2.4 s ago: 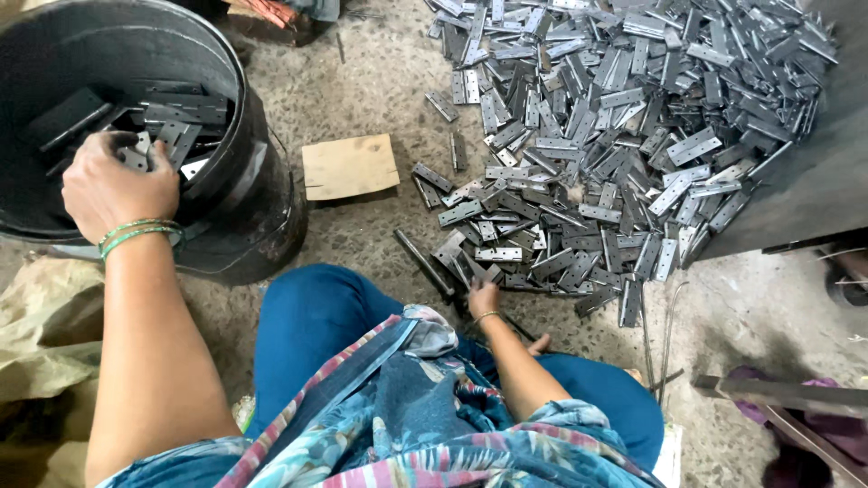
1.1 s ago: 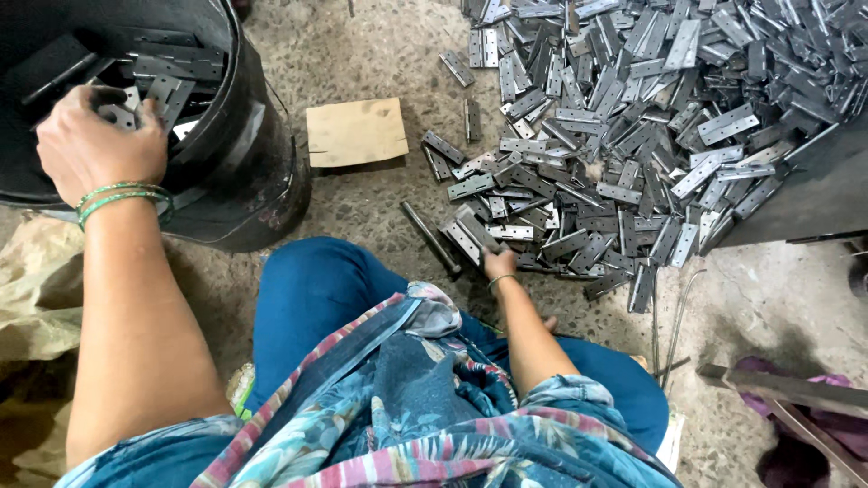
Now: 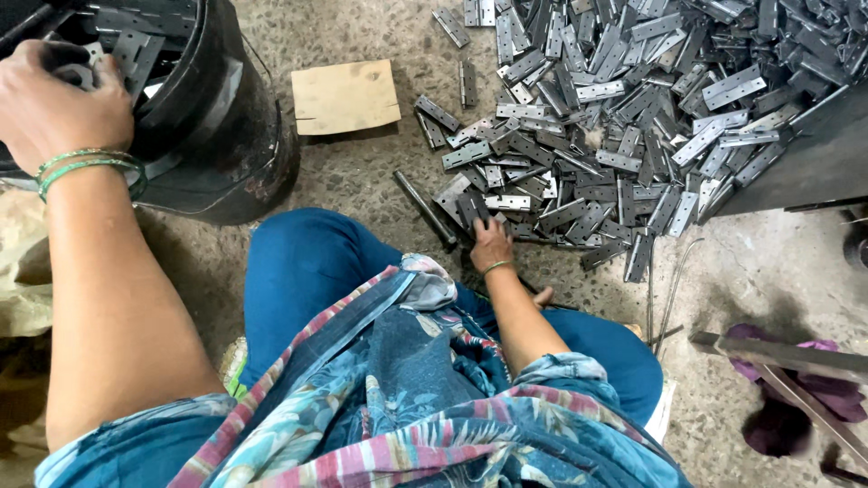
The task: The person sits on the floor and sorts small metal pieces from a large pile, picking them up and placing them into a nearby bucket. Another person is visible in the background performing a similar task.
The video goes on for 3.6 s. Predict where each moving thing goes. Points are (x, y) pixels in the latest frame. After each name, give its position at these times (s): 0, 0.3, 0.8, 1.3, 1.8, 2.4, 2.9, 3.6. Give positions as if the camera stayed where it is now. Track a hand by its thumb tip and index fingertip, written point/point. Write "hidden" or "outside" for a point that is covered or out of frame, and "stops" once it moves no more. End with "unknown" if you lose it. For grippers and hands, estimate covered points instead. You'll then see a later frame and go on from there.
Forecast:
bunch of metal hinges: (76, 65) (69, 63) (59, 65) (53, 60) (62, 57) stops
dark steel hinge: (471, 210) (469, 213) (472, 213) (503, 186) (474, 206) (483, 202) (476, 207) (485, 201)
left hand: (105, 73)/(73, 65) (100, 69)/(70, 63) (93, 62)/(62, 64) (85, 69)/(57, 57) (97, 66)/(64, 54) stops
right hand: (478, 242)/(475, 220) (471, 238)/(487, 220) (473, 236)/(496, 216) (515, 180)/(527, 168) (487, 206)/(488, 178) (496, 206)/(493, 176) (487, 216)/(484, 184) (486, 215)/(484, 183)

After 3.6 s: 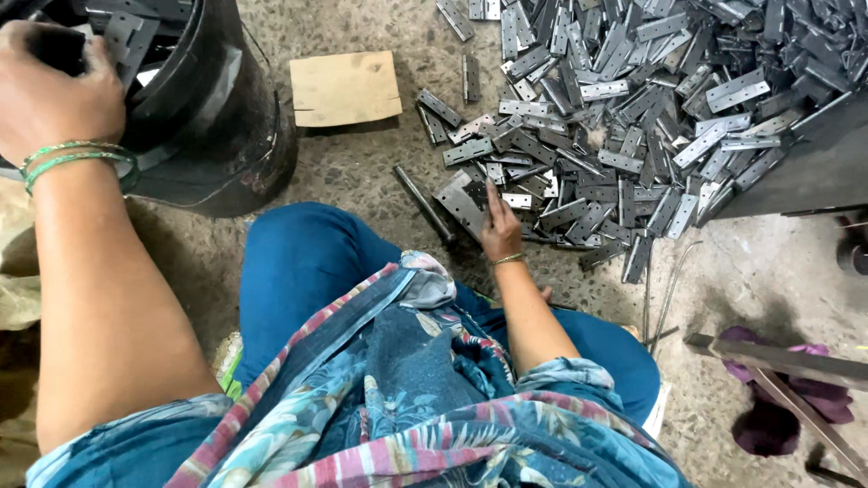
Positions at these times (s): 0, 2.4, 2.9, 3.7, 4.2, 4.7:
bunch of metal hinges: (60, 47) hidden hidden (45, 46) (28, 41) (33, 35)
steel hinge: hidden (541, 194) (516, 177) (480, 207) (468, 213) (478, 215)
right hand: (486, 215)/(486, 183) (521, 219)/(521, 202) (525, 185)/(515, 187) (481, 218)/(484, 211) (481, 221)/(490, 216) (490, 225)/(497, 220)

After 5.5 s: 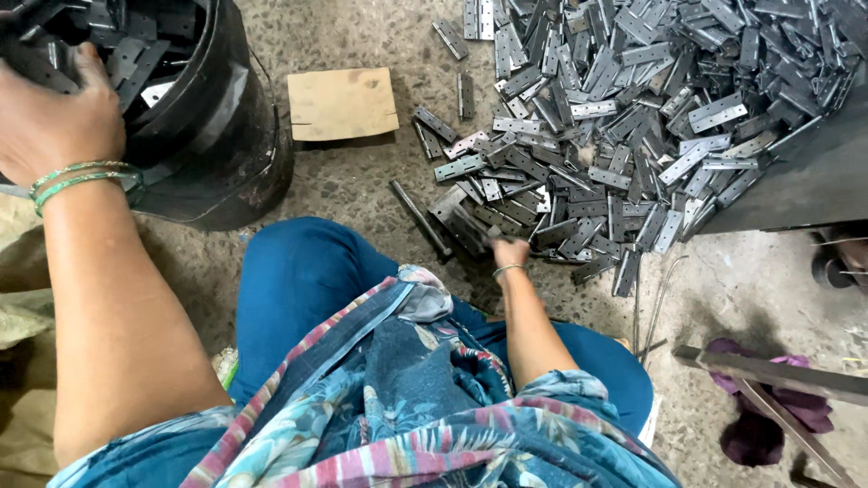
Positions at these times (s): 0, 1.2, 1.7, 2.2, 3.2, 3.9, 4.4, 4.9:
bunch of metal hinges: (43, 62) (53, 70) (56, 76) (59, 74) (64, 70) (78, 71) (91, 71) (128, 73)
long steel bolt: (420, 218) (417, 226) (498, 211) (502, 221) (521, 242) stops
steel hinge: (471, 228) (465, 223) (465, 223) (465, 223) (468, 222) (451, 218) (460, 225) (460, 225)
left hand: (87, 77)/(10, 40) (92, 83)/(31, 42) (89, 68)/(56, 66) unknown
right hand: (489, 237)/(501, 231) (433, 253)/(439, 240) (512, 234)/(511, 223) (526, 254)/(531, 246) (475, 241)/(476, 235) (450, 254)/(453, 237) (494, 199)/(505, 177) (498, 191)/(505, 187)

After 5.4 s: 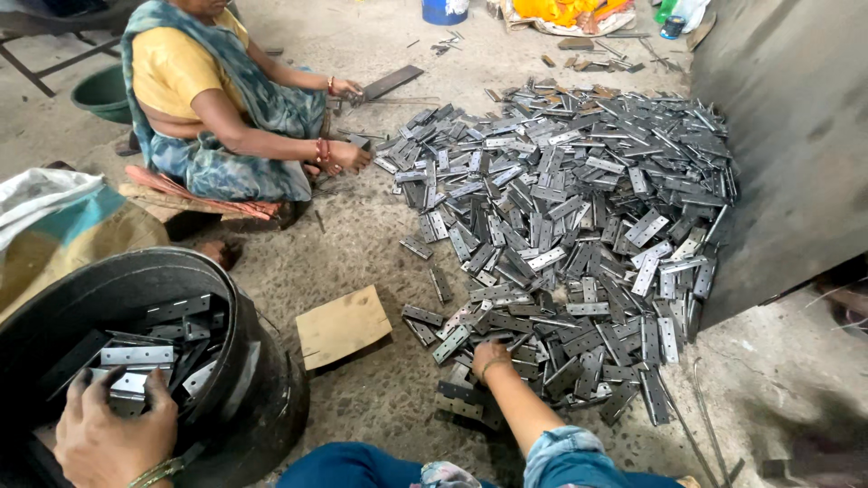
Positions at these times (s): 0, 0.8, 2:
bunch of metal hinges: (129, 386) (104, 378) (104, 378)
steel hinge: (458, 400) (458, 400) (445, 388)
small stack of dark hinges: hidden (473, 384) (371, 386)
left hand: (145, 392)/(115, 395) (336, 381)/(320, 362) (362, 376)/(372, 370)
right hand: (479, 361)/(483, 355) (488, 386)/(481, 387) (445, 398)/(457, 379)

